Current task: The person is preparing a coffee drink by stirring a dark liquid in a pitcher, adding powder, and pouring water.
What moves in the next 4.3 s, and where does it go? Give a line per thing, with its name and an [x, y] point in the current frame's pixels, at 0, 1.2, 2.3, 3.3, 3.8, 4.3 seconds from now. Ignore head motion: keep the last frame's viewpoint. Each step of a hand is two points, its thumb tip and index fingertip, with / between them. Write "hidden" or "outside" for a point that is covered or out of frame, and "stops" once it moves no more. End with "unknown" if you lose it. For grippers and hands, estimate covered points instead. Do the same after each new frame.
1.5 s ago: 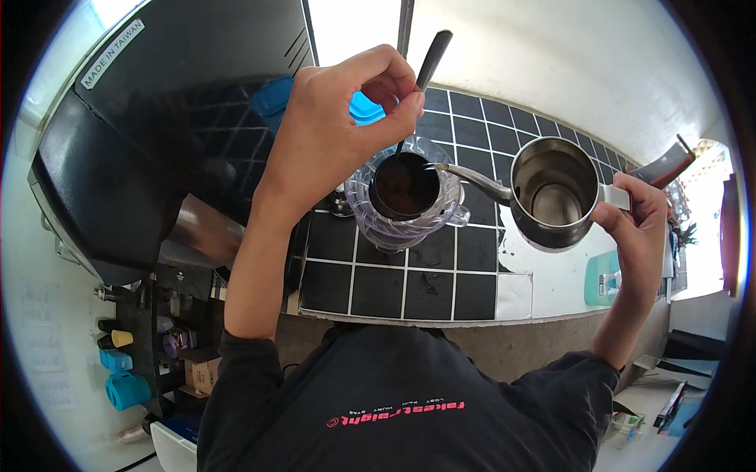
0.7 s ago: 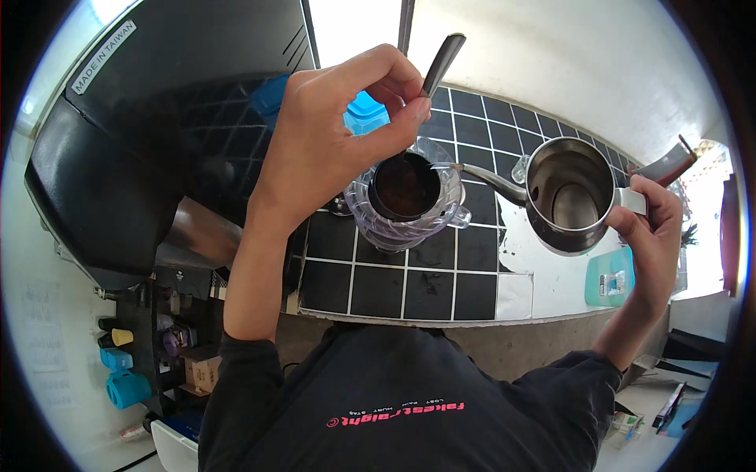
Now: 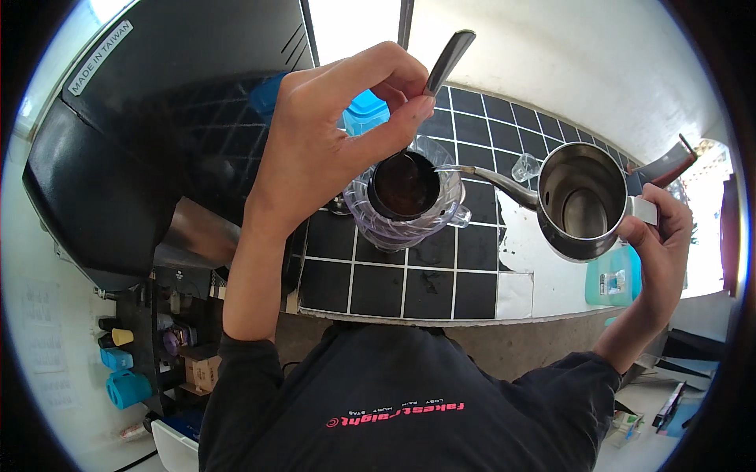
steel gooseneck kettle: [581, 202] [574, 208] [587, 219] [559, 208] [564, 191] [567, 206]
long metal spoon: [428, 94] [437, 104] [439, 104] [436, 105] stops
right hand: [616, 224]/[644, 188] [612, 231]/[640, 186] [623, 244]/[651, 198] [599, 234]/[628, 182] [605, 208]/[633, 166] [606, 231]/[630, 186]

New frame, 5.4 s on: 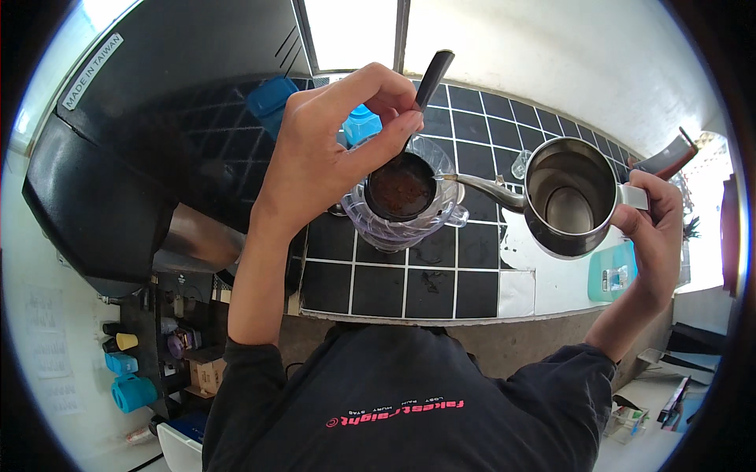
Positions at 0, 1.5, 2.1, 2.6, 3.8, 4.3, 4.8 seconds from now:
steel gooseneck kettle: [569, 197] [544, 252] [559, 246] stops
long metal spoon: [418, 109] [429, 113] [438, 115] [473, 207] [441, 209] stops
left hand: [414, 121]/[411, 107] [421, 138]/[419, 126] [419, 146]/[417, 126] [406, 271]/[345, 155] [400, 232]/[348, 165] [398, 233]/[362, 167] [397, 233]/[365, 168]
right hand: [607, 213]/[628, 174] [561, 272]/[571, 265] [435, 126]/[434, 83] [460, 253]/[468, 213] [423, 239]/[436, 218] [414, 251]/[426, 211] [417, 240]/[428, 216]

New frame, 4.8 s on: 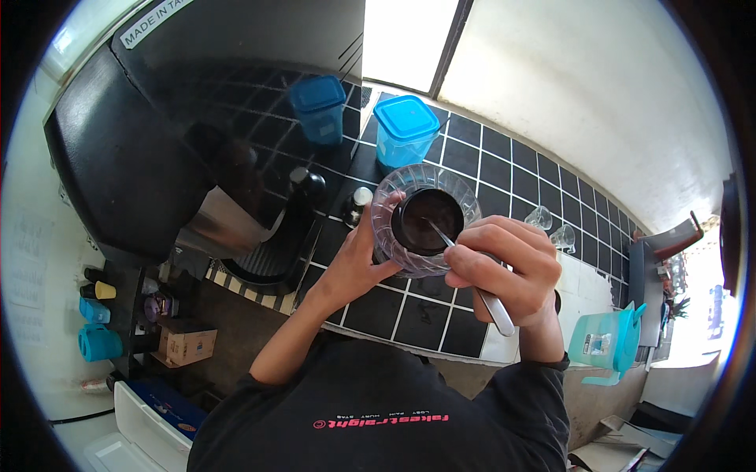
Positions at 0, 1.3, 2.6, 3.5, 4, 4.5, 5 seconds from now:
long metal spoon: [463, 257] [470, 251] [470, 258] [481, 243] [502, 236] [476, 252] [470, 259]
right hand: [437, 278]/[455, 259] [453, 253]/[460, 243] [446, 269]/[462, 253] [465, 250]/[474, 242] [496, 248]/[508, 238] [448, 272]/[465, 248] [441, 276]/[461, 259]

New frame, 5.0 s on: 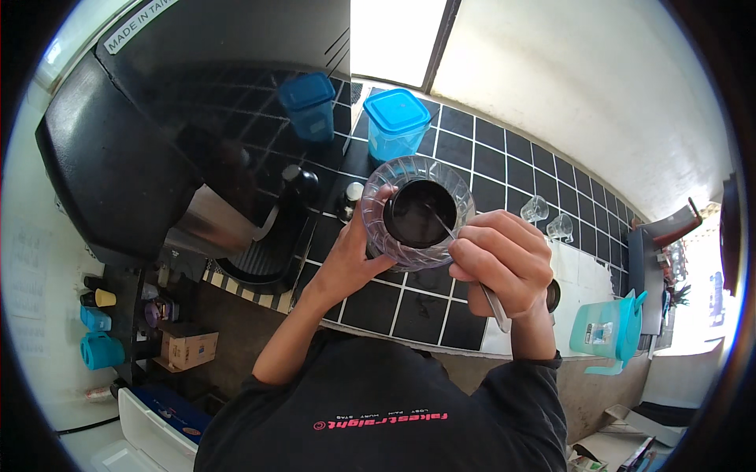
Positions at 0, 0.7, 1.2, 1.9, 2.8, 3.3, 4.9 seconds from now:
long metal spoon: [464, 249] [486, 254] [460, 253] [458, 254] [474, 251] [464, 248] [460, 258]
right hand: [435, 267]/[455, 249] [462, 293]/[483, 263] [431, 279]/[452, 259] [430, 280]/[449, 260] [448, 294]/[471, 260] [437, 270]/[452, 247] [433, 285]/[456, 265]

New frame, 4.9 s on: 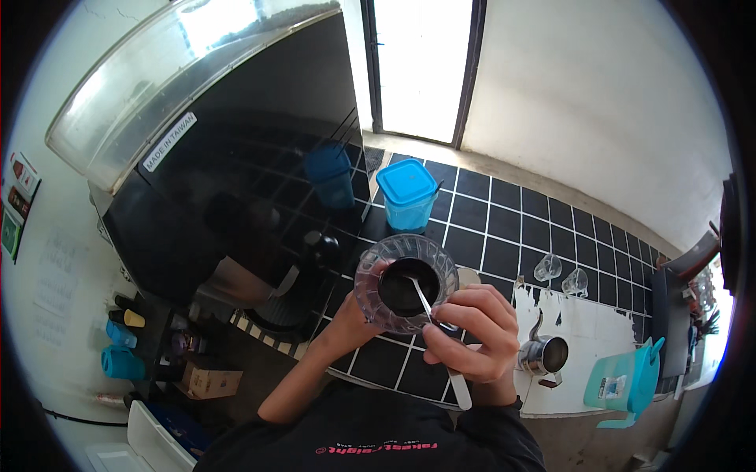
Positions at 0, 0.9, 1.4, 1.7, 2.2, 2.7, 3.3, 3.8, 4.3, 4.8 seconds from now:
long metal spoon: [436, 327] [449, 330] [457, 316] [454, 310] [455, 310] [466, 312] [465, 326] [460, 323] [446, 325] [447, 329]
left hand: [402, 318]/[389, 262] [402, 319]/[392, 268] [404, 321]/[396, 264] [406, 325]/[390, 262] [408, 324]/[392, 259] [410, 331]/[388, 260] [408, 328]/[387, 263] [405, 325]/[394, 268] [401, 320]/[391, 262] [400, 318]/[389, 261]
right hand: [412, 348]/[428, 333] [427, 358]/[437, 342] [475, 365]/[459, 341] [457, 350]/[447, 327] [447, 354]/[452, 326] [503, 371]/[478, 335] [474, 391]/[472, 351] [438, 385]/[456, 351] [415, 362]/[442, 336] [428, 360]/[449, 333]

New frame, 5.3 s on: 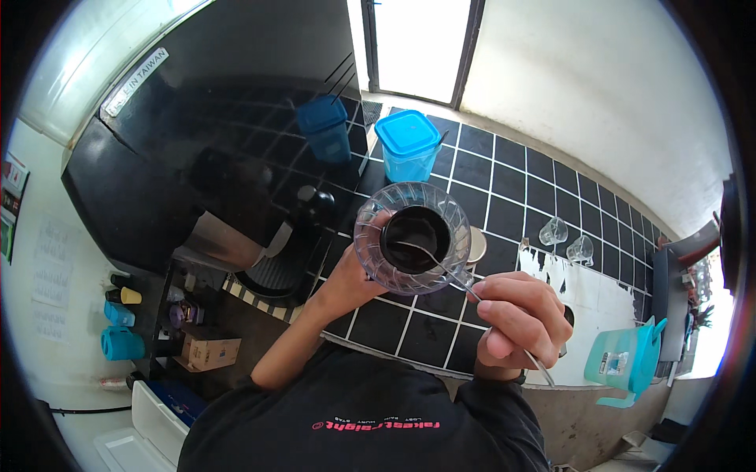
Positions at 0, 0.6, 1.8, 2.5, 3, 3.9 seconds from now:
long metal spoon: [475, 295] [460, 276] [470, 276] [485, 270] [481, 295] [461, 280]
right hand: [471, 349]/[482, 305] [429, 308]/[457, 278] [456, 277]/[468, 271] [468, 281]/[483, 267] [456, 326]/[480, 298] [431, 306]/[454, 290]

